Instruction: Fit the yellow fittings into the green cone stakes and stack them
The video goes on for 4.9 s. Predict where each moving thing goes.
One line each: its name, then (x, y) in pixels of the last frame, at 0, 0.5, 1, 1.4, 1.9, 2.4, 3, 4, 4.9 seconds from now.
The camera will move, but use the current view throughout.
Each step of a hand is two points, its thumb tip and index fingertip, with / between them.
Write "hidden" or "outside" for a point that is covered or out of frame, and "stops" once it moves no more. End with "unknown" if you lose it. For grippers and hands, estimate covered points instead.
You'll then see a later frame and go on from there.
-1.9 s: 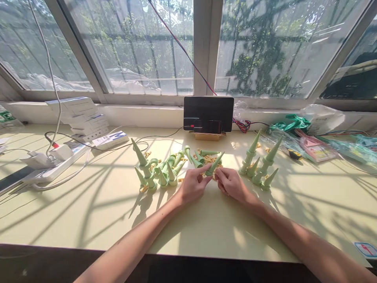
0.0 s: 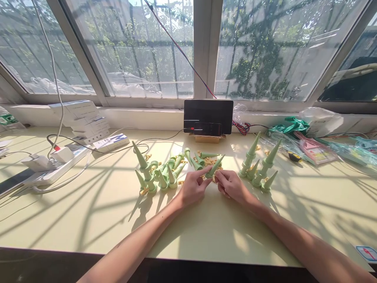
green cone stake: (214, 168) (215, 168) (215, 168) (215, 167) (216, 167) (219, 166) (215, 168) (209, 187) (211, 190)
yellow valve fitting: (215, 180) (215, 180) (215, 180) hidden hidden hidden (215, 181) (215, 189) (217, 192)
left hand: (211, 179)/(213, 167) (211, 179)/(214, 166) (213, 178)/(216, 167) (214, 178)/(218, 168) (216, 177)/(217, 168) (216, 176)/(220, 172) (218, 176)/(216, 169) (203, 164)/(203, 170) (207, 167)/(206, 174)
right hand: (215, 171)/(219, 184) (215, 171)/(219, 183) (215, 171)/(218, 183) (214, 174)/(221, 184) (213, 174)/(222, 184) (213, 175)/(225, 184) (218, 168)/(219, 175) (210, 179)/(216, 189) (220, 172)/(217, 169)

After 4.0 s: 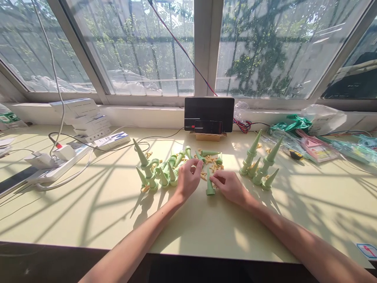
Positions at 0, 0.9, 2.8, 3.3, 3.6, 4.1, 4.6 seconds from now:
small yellow fitting: hidden hidden (223, 170) (223, 170) (223, 170) (222, 171) (215, 168)
left hand: (204, 162)/(204, 168) (207, 165)/(207, 172) (210, 170)/(207, 180) (210, 170)/(208, 181) (210, 171)/(207, 183) (212, 172)/(208, 184) (209, 169)/(209, 173)
right hand: (211, 176)/(217, 186) (220, 170)/(217, 167) (227, 170)/(222, 169) (228, 170)/(221, 173) (231, 172)/(224, 174) (230, 171)/(226, 176) (219, 170)/(216, 174)

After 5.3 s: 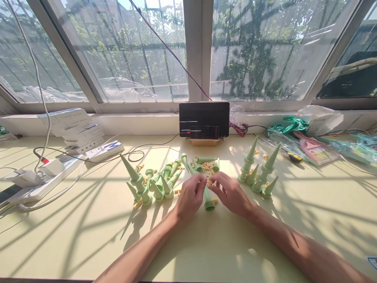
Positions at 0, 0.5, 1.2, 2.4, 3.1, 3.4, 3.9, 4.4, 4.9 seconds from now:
green cone stake: (209, 200) (209, 200) (209, 200) (209, 200) (209, 200) (209, 198) (208, 196) (208, 191) (211, 189)
yellow valve fitting: (215, 202) (215, 202) (215, 202) (215, 202) (215, 202) (214, 198) (213, 192) (213, 187) (213, 184)
small yellow fitting: (209, 182) (209, 181) (208, 181) (215, 173) (216, 171) (215, 171) (214, 172) (213, 174) (214, 175)
left hand: (206, 180)/(204, 188) (206, 180)/(200, 192) (206, 181)/(199, 193) (204, 177)/(201, 188) (217, 191)/(212, 194) (218, 195)/(212, 196) (216, 198)/(211, 197) (213, 190)/(214, 185) (209, 185)/(214, 183)
right hand: (212, 186)/(211, 185) (213, 184)/(213, 190) (212, 184)/(212, 190) (217, 176)/(214, 176) (218, 174)/(216, 174) (217, 174)/(216, 175) (216, 175)/(215, 176) (216, 175)/(215, 176) (215, 176)/(213, 178)

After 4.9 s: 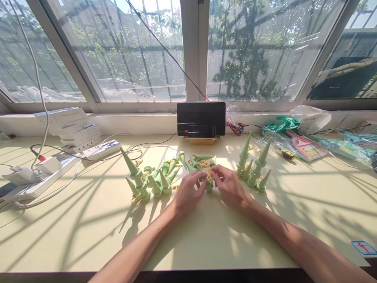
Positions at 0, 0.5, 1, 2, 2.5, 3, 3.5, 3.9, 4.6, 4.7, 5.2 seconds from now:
green cone stake: (207, 184) (206, 181) (203, 176) (194, 170) (192, 168) (193, 168) (195, 168) stops
left hand: (206, 181)/(210, 179) (206, 180)/(207, 173) (209, 178)/(206, 175) (202, 170)/(201, 171) (199, 168)/(199, 168) (201, 168)/(201, 169) (202, 170)/(202, 169) (204, 171)/(203, 170) (206, 173)/(205, 168) stops
right hand: (211, 172)/(210, 175) (210, 172)/(209, 176) (210, 172)/(209, 175) (210, 173)/(209, 173) (209, 175)/(208, 175) (208, 177)/(207, 177) (207, 178)/(207, 177) (206, 179)/(205, 179) (207, 178)/(206, 179) (207, 178)/(206, 179) (207, 177)/(206, 182)

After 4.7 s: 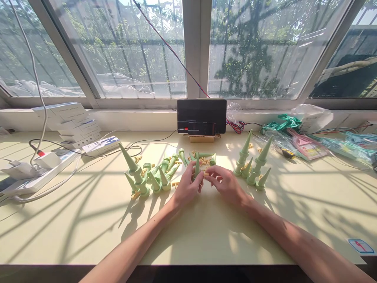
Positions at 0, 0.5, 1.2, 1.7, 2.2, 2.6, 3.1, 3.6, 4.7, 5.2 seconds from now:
right hand: (206, 175)/(206, 176) (206, 175)/(205, 179) (205, 176)/(205, 177) (207, 174)/(206, 182) (206, 176)/(205, 178) (207, 174)/(206, 182) (205, 177)/(205, 179) (207, 175)/(206, 182) (205, 177)/(206, 182) (208, 176)/(211, 186)

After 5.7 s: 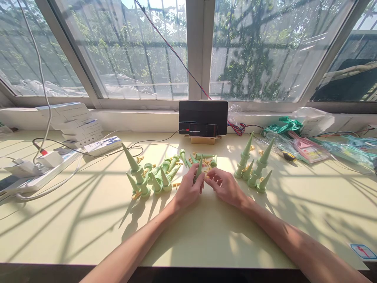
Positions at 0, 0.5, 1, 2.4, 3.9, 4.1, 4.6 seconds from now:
left hand: (205, 173)/(207, 167) (205, 174)/(207, 172) (206, 175)/(208, 172) (207, 174)/(208, 170) (207, 174)/(203, 179) stops
right hand: (206, 178)/(207, 181) (207, 178)/(211, 186) (209, 177)/(212, 187) (209, 177)/(213, 189) (209, 178)/(213, 189) (208, 178)/(209, 189) (207, 180)/(206, 188)

